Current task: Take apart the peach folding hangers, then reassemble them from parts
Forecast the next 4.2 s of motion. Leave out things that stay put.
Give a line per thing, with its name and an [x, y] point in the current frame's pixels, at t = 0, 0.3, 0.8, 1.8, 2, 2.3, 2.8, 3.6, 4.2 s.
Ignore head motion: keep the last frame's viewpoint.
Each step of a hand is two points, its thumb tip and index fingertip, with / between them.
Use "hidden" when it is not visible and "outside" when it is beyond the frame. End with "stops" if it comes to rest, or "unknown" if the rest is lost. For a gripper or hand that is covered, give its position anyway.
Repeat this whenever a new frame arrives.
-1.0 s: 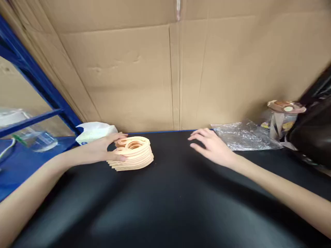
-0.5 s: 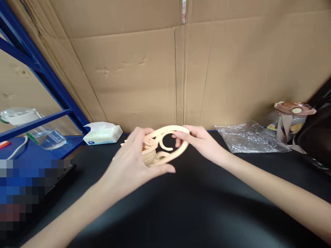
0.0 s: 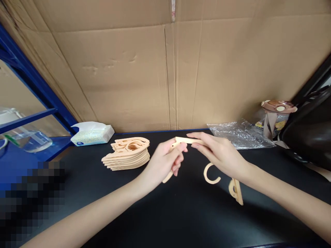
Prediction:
peach folding hanger: [207, 155] [231, 174] [205, 145] [178, 162] [177, 171] [191, 147] [207, 144] [197, 134] [192, 149]
left hand: [186, 141]/[185, 150] [186, 141]/[185, 152] [174, 136]/[167, 127] [188, 149]/[190, 154] [189, 152]/[191, 158] [187, 134]/[187, 141] [190, 132]/[191, 140] [190, 136]/[192, 142] [190, 147]/[191, 152]
right hand: [196, 145]/[190, 140] [192, 144]/[192, 150] [207, 125]/[207, 128] [201, 150]/[190, 150] [197, 139]/[196, 144] [194, 130]/[194, 134] [206, 135]/[201, 136] [209, 132]/[216, 131] [201, 152]/[197, 154]

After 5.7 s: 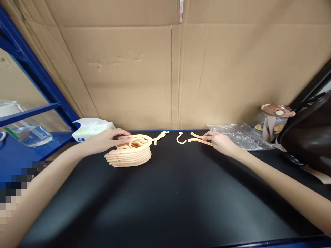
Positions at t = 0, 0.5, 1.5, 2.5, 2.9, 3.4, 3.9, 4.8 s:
peach folding hanger: [134, 141] [145, 138] [207, 166] [214, 158] [196, 155] [186, 165] [183, 141] [182, 142]
peach hanger end piece: hidden hidden hidden [161, 131] [168, 135] stops
left hand: [133, 140]/[133, 138] [131, 126]/[133, 128] [183, 141]/[182, 149] [179, 128]/[176, 125] [197, 148]/[200, 152] [201, 156]/[194, 164] [189, 142]/[184, 147] [183, 139]/[182, 145]
right hand: [211, 141]/[202, 142] [206, 138]/[201, 137] [190, 144]/[187, 141] [215, 127]/[213, 129] [217, 143]/[223, 142] [203, 156]/[194, 153] [202, 127]/[205, 128] [202, 133]/[199, 132]

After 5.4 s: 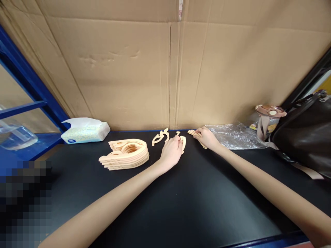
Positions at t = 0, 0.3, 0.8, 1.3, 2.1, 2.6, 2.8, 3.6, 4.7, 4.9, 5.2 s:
peach folding hanger: [183, 143] [186, 141] [205, 136] [221, 140] [201, 140] [197, 140] hidden hidden hidden hidden hidden
peach folding hanger: [127, 147] [127, 147] [127, 147] [127, 147] [127, 147] [127, 147] [127, 147] [127, 147] [127, 147] [134, 142] [188, 146]
peach hanger arm: [197, 134] [199, 135] [205, 137] [205, 137] [205, 137] [205, 137] [205, 137] [205, 137] hidden hidden hidden
peach hanger hook: hidden hidden hidden [193, 141] [183, 139] stops
peach hanger end piece: hidden hidden hidden hidden hidden hidden [187, 137] [163, 133] [161, 135] [161, 135] hidden
peach hanger arm: hidden hidden hidden hidden hidden hidden [206, 144] [208, 126] [200, 135] hidden hidden
left hand: [181, 140]/[181, 146] [186, 131]/[186, 136] [192, 129]/[192, 139] [191, 134]/[193, 140] [194, 147]/[199, 146] [193, 145]/[194, 158] [188, 143]/[189, 155] [176, 139]/[169, 134] [123, 141]/[123, 141] [128, 132]/[128, 133] [173, 127]/[170, 122]
right hand: [194, 136]/[194, 134] [190, 129]/[188, 138] [203, 129]/[198, 125] [203, 127]/[202, 133] [207, 141]/[206, 140] [200, 143]/[196, 142] [200, 133]/[197, 140] [209, 127]/[208, 126] [197, 136]/[199, 134] [192, 132]/[188, 133] [185, 132]/[178, 132]

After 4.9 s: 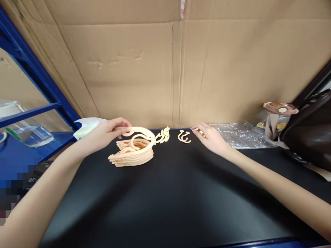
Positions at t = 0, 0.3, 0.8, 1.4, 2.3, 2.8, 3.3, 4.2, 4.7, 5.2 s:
peach folding hanger: [139, 140] [190, 143] [218, 164] [237, 160] [187, 159] [177, 156] [176, 159] [212, 156] [239, 163] [199, 143]
peach hanger arm: hidden hidden hidden hidden hidden [208, 127] [207, 133] [209, 135] stops
peach hanger hook: hidden hidden hidden hidden hidden hidden hidden hidden [185, 131] [179, 135]
left hand: [133, 130]/[132, 131] [175, 124]/[172, 120] [197, 140]/[194, 155] [173, 124]/[170, 127] [198, 161]/[200, 156] [188, 152]/[187, 154] [181, 143]/[180, 153] [190, 146]/[186, 159] [188, 132]/[186, 136] [195, 147]/[197, 150]
right hand: [195, 130]/[192, 131] [187, 130]/[180, 130] [205, 144]/[193, 143] [216, 127]/[212, 132] [206, 150]/[198, 144] [205, 124]/[204, 131] [198, 132]/[207, 131] [203, 142]/[198, 143] [220, 128]/[217, 132] [214, 143]/[210, 140]

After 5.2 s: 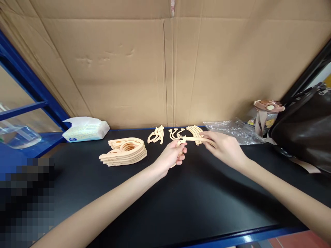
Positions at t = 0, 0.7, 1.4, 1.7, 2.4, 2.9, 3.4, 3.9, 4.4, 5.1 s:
peach folding hanger: [125, 145] [125, 145] [125, 145] [125, 145] [125, 145] [123, 142] [182, 136] [206, 138] [186, 123] [186, 152]
peach hanger end piece: hidden [148, 122] [152, 133] [147, 134] [147, 134] [147, 134] hidden hidden hidden hidden
peach hanger arm: hidden [209, 116] [205, 126] [204, 129] [205, 133] hidden hidden hidden hidden hidden
left hand: [186, 145]/[188, 147] [159, 118]/[159, 121] [168, 131]/[169, 127] [185, 148]/[184, 140] [121, 142]/[123, 133] [120, 136]/[120, 138] [161, 115]/[160, 123] [166, 125]/[162, 128] [169, 122]/[170, 133] [184, 140]/[193, 144]
right hand: [204, 140]/[201, 137] [207, 112]/[205, 121] [208, 130]/[205, 129] [208, 135]/[206, 134] [214, 135]/[209, 132] [178, 137]/[174, 134] [169, 120]/[168, 122] [189, 119]/[189, 123] [207, 110]/[210, 110] [200, 130]/[206, 130]

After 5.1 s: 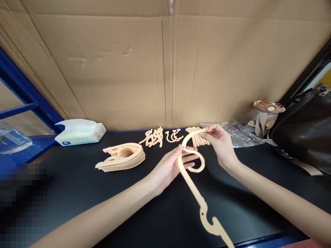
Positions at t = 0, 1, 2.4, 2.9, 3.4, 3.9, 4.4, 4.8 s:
peach folding hanger: [188, 158] [171, 186] [212, 146] [202, 132] [182, 131] hidden hidden hidden
peach hanger arm: hidden [200, 129] hidden [206, 137] [206, 137] [206, 137] hidden hidden
peach hanger hook: hidden hidden [182, 129] [178, 134] [174, 138] stops
peach hanger end piece: hidden hidden hidden hidden hidden [165, 126] [160, 136] hidden
peach hanger arm: hidden hidden hidden hidden hidden [192, 121] [192, 129] [184, 139]
left hand: [186, 145]/[195, 149] [177, 153]/[175, 161] [182, 127]/[182, 132] [188, 131]/[189, 144] [181, 125]/[178, 134] [170, 124]/[167, 133] [168, 139]/[171, 131] [171, 145]/[174, 133]
right hand: [202, 133]/[208, 133] [202, 128]/[199, 131] [192, 124]/[193, 132] [211, 119]/[211, 117] [188, 133]/[188, 133] [190, 116]/[186, 122] [191, 129]/[189, 128] [189, 142]/[185, 144]

